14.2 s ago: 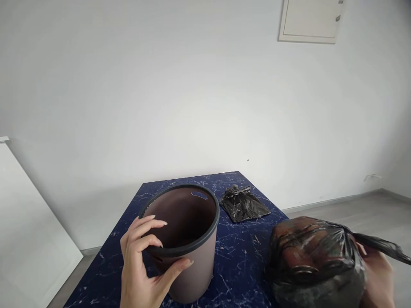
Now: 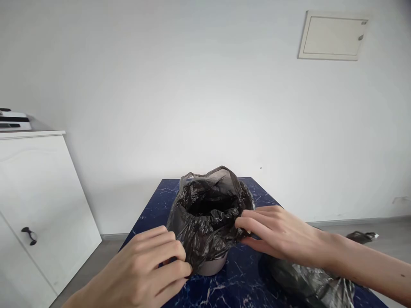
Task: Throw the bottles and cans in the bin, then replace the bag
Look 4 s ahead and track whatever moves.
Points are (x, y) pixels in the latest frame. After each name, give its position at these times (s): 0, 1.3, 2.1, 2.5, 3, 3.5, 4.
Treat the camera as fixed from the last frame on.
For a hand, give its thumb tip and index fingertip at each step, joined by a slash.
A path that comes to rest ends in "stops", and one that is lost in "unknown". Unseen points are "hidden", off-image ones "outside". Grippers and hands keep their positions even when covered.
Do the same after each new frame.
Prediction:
small gray-brown plastic bin: (211, 264) (211, 264) (211, 264) (211, 264) (211, 264) (220, 231) (263, 207)
empty black bin liner: (209, 216) (209, 212) (207, 212) (209, 210) (214, 210) (220, 196) (267, 182)
left hand: (184, 266)/(187, 280) (179, 168)/(172, 162) (182, 188)/(182, 187) (173, 171)/(178, 169) (202, 197)/(202, 217) (177, 192)/(182, 179) (180, 216)/(178, 215)
right hand: (243, 237)/(237, 229) (230, 173)/(234, 181) (227, 200)/(227, 196) (239, 173)/(238, 174) (232, 190)/(234, 188) (246, 187)/(251, 179) (286, 175)/(287, 176)

